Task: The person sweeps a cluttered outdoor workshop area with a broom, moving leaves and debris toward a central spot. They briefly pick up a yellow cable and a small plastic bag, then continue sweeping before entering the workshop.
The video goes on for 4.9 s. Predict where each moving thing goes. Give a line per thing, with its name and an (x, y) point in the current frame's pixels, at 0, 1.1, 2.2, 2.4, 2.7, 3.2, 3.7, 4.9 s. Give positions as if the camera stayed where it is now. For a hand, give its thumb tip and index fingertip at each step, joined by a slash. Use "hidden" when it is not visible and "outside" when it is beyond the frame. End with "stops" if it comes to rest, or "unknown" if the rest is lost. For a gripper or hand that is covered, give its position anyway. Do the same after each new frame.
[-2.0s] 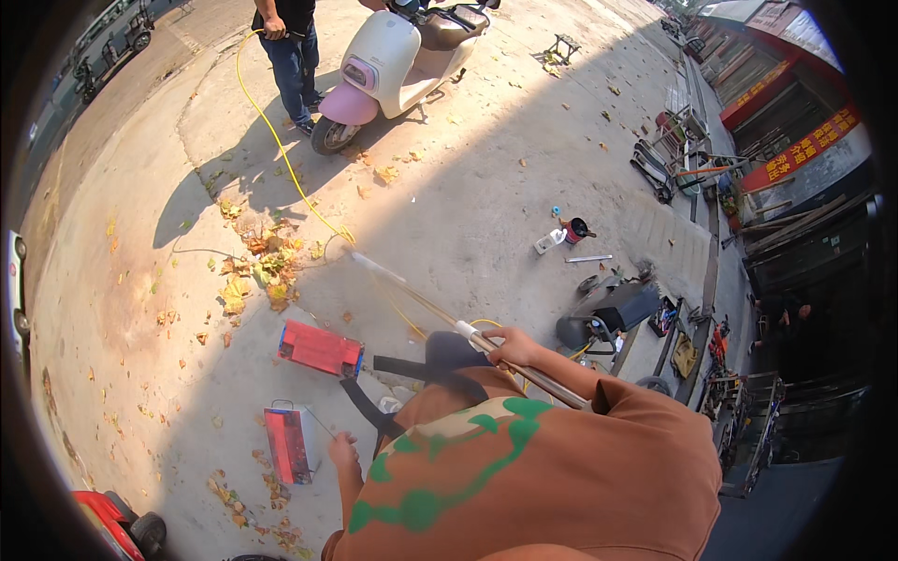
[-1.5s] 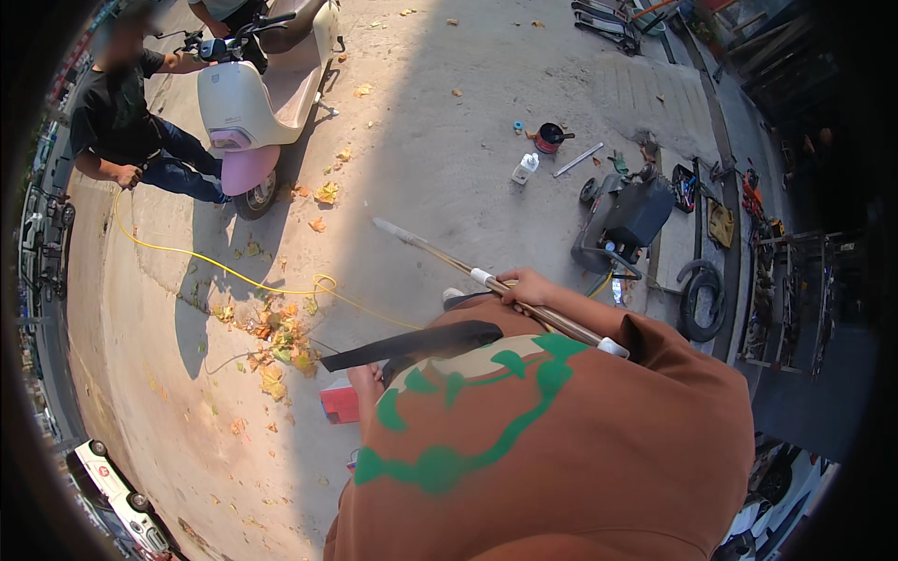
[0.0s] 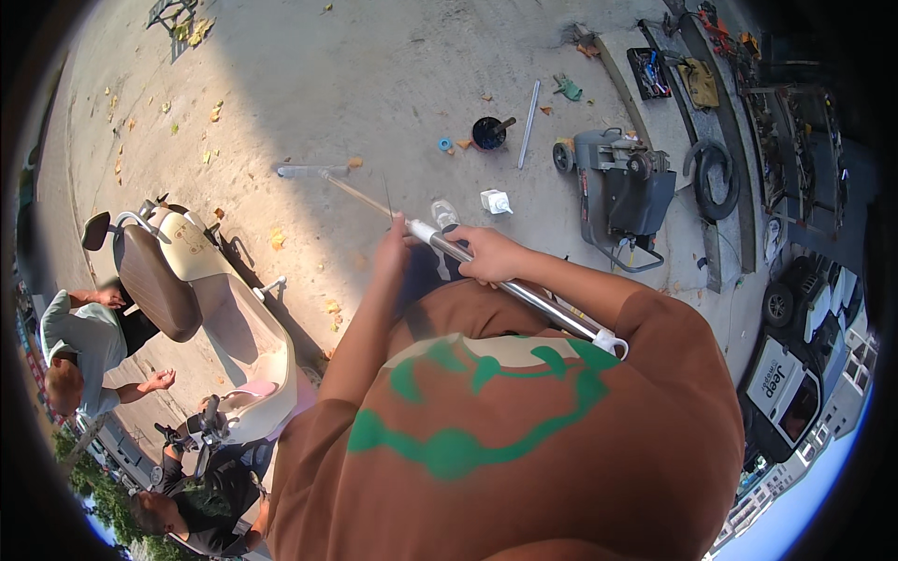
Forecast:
long-handled broom: (413, 226) (388, 139) (385, 143) (389, 141) (397, 141) (425, 113) (430, 74) (425, 68)
thin metal rod: (389, 201) hidden (375, 131) (378, 129) (387, 131) (417, 111) (421, 71) hidden
small blue tape roll: (445, 143) (445, 147) (487, 215) (496, 230) (497, 217) (541, 166) (566, 131) hidden
white plastic bottle: (495, 202) (495, 202) (495, 202) (496, 202) (498, 195) (546, 142) (562, 114) (574, 100)
left hand: (400, 217)/(412, 233) (409, 154)/(404, 154) (393, 157)/(393, 157) (396, 156)/(395, 157) (404, 157)/(403, 159) (435, 133)/(433, 135) (440, 93)/(437, 95) (434, 63)/(429, 70)
right hand: (468, 269)/(452, 242) (440, 154)/(455, 153) (520, 234)/(519, 243) (502, 223)/(496, 228) (501, 213)/(498, 213) (547, 154)/(546, 157) (572, 124)/(571, 129) (557, 121)/(552, 128)

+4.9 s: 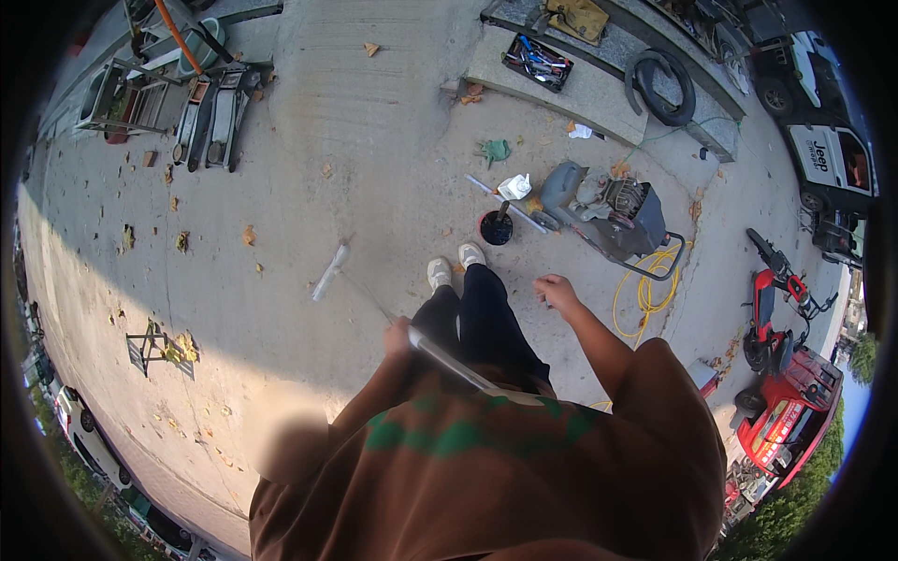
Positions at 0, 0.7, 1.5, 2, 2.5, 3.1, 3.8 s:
long-handled broom: (407, 331) (397, 211) (435, 51) outside outside (388, 24) (207, 120)
thin metal rod: hidden (355, 180) (392, 29) outside outside (341, 91) hidden
small blue tape roll: hidden (569, 120) outside hidden hidden hidden hidden
left hand: (408, 320)/(410, 326) (391, 194)/(392, 201) (426, 39)/(425, 44) outside outside (368, 63)/(377, 62) (312, 217)/(323, 204)
right hand: (535, 281)/(535, 286) (574, 109)/(562, 114) outside unknown

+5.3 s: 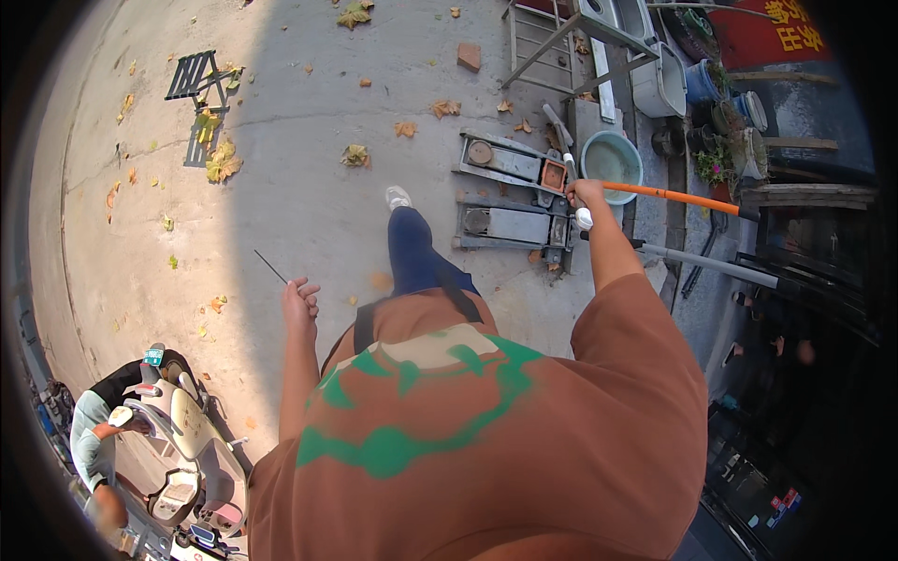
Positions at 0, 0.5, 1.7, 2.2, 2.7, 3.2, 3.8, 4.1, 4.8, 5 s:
long-handled broom: (570, 171) (456, 107) (490, 101) (329, 87) (313, 284) (267, 232) (370, 128) (324, 56) (213, 109) (199, 162)
thin metal rod: (272, 268) (271, 193) (245, 225) (295, 336) (349, 358) (359, 378) (332, 352) (351, 324) (361, 312) (332, 297)
left hand: (291, 281)/(305, 279) (285, 209)/(299, 211) (262, 232)/(276, 231) (314, 332)/(325, 325) (368, 352)/(377, 342) (372, 371)/(379, 358) (348, 343)/(355, 331) (369, 316)/(377, 304) (374, 296)/(380, 288) (350, 281)/(356, 268)
right hand: (567, 189)/(568, 189) (503, 157)/(498, 145) (530, 131)/(529, 125) (416, 92)/(397, 82) (344, 242)/(343, 245) (296, 198)/(294, 198) (436, 69)/(416, 75) (379, 20)/(362, 25) (245, 52)/(245, 61) (208, 99)/(213, 106)

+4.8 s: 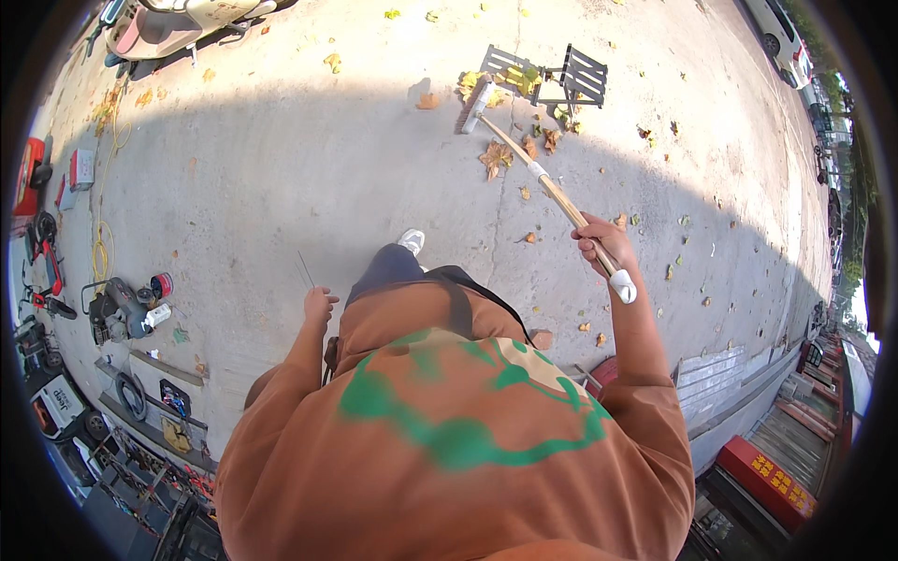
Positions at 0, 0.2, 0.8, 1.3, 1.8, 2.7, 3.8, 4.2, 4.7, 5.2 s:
long-handled broom: (537, 171) (487, 138) (561, 155) (672, 207) (659, 195) (674, 152) (679, 136) (676, 134) (674, 111) (628, 75)
thin metal rod: (306, 271) (322, 246) (479, 380) (435, 322) (459, 308) (577, 95) (565, 77) hidden hidden hidden
folding stool with black straps: (578, 79) (578, 79) (578, 79) (578, 79) (578, 79) (578, 79) (578, 79) (587, 79) (596, 77) (594, 199)
left hand: (322, 287)/(328, 289) (336, 270)/(348, 272) (497, 364)/(496, 365) (457, 326)/(464, 320) (480, 312)/(488, 315) (584, 117)/(581, 135) (561, 79)/(552, 82) (570, 92)/(558, 92) (596, 96)/(585, 100) (590, 205)/(589, 215)
right hand: (582, 229)/(574, 214) (550, 169)/(541, 167) (621, 159)/(614, 162) (693, 224)/(693, 225) (699, 230)/(690, 220) (705, 191)/(697, 192) (716, 160)/(712, 160) (723, 156)/(719, 156) (697, 115)/(698, 115) (644, 88)/(646, 87)

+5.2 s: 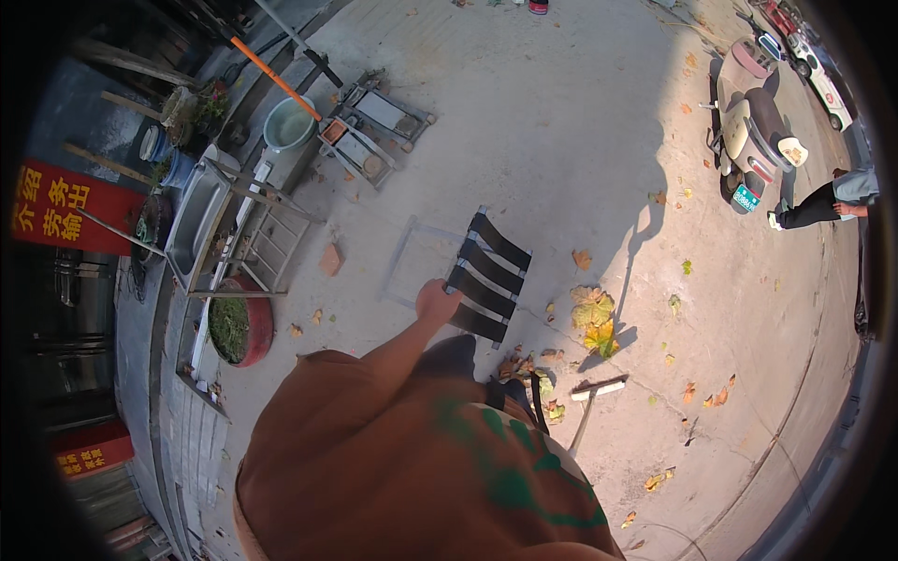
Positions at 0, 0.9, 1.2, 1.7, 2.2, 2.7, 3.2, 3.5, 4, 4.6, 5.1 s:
long-handled broom: (578, 435) (560, 149) (551, 116) (566, 90) (556, 99) (547, 91) (513, 40) (483, 3) outside outside outside
thin metal rod: hidden hidden hidden hidden hidden hidden hidden (431, 17) outside outside outside
folding stool with black straps: (470, 275) (394, 143) (431, 109) (451, 111) (445, 130) (417, 137) stops
left hand: (460, 293)/(448, 292) (374, 163)/(365, 175) (407, 125)/(397, 132) (430, 121)/(423, 124) (421, 138)/(418, 140) (418, 138)/(417, 148) (424, 72)/(427, 82) (440, 22)/(447, 31) outside outside outside
right hand: (557, 452)/(558, 455) (574, 179)/(578, 188) (569, 132)/(573, 141) (588, 100)/(591, 105) (587, 101)/(589, 106) (576, 90)/(579, 98) (535, 44)/(539, 51) (513, 4)/(516, 8) outside outside outside

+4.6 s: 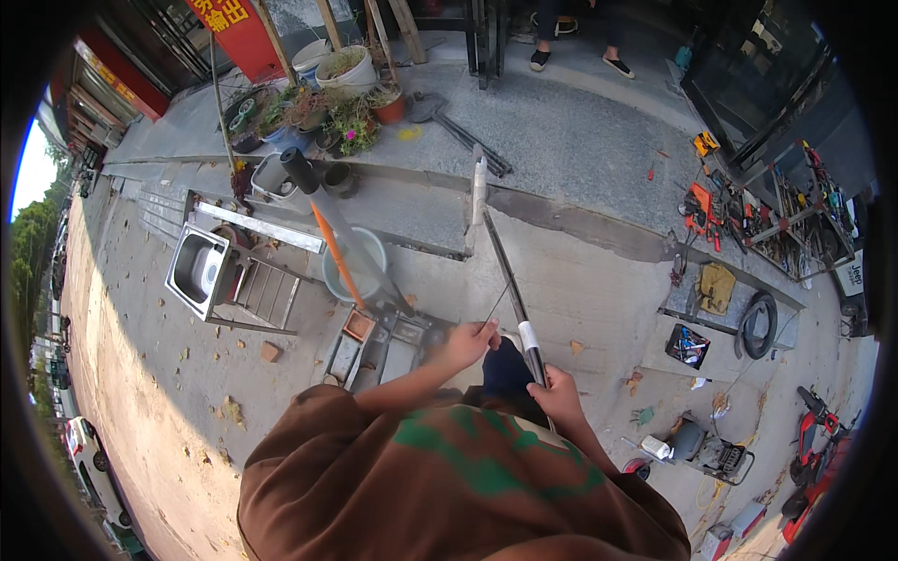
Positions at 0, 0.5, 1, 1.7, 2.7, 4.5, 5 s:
long-handled broom: (519, 309) (507, 134) (457, 46) (433, 1) outside hidden hidden
thin metal rod: (495, 304) (362, 117) (328, 107) hidden hidden (558, 99) (677, 81)
left hand: (494, 320)/(495, 342) (376, 131)/(396, 151) (338, 110)/(358, 115) (328, 35)/(344, 39) (338, 17)/(344, 23) unknown
right hand: (533, 384)/(536, 382) (523, 157)/(522, 153) (463, 43)/(466, 45) outside (431, 7)/(434, 16) (513, 91)/(507, 92) (647, 66)/(642, 67)

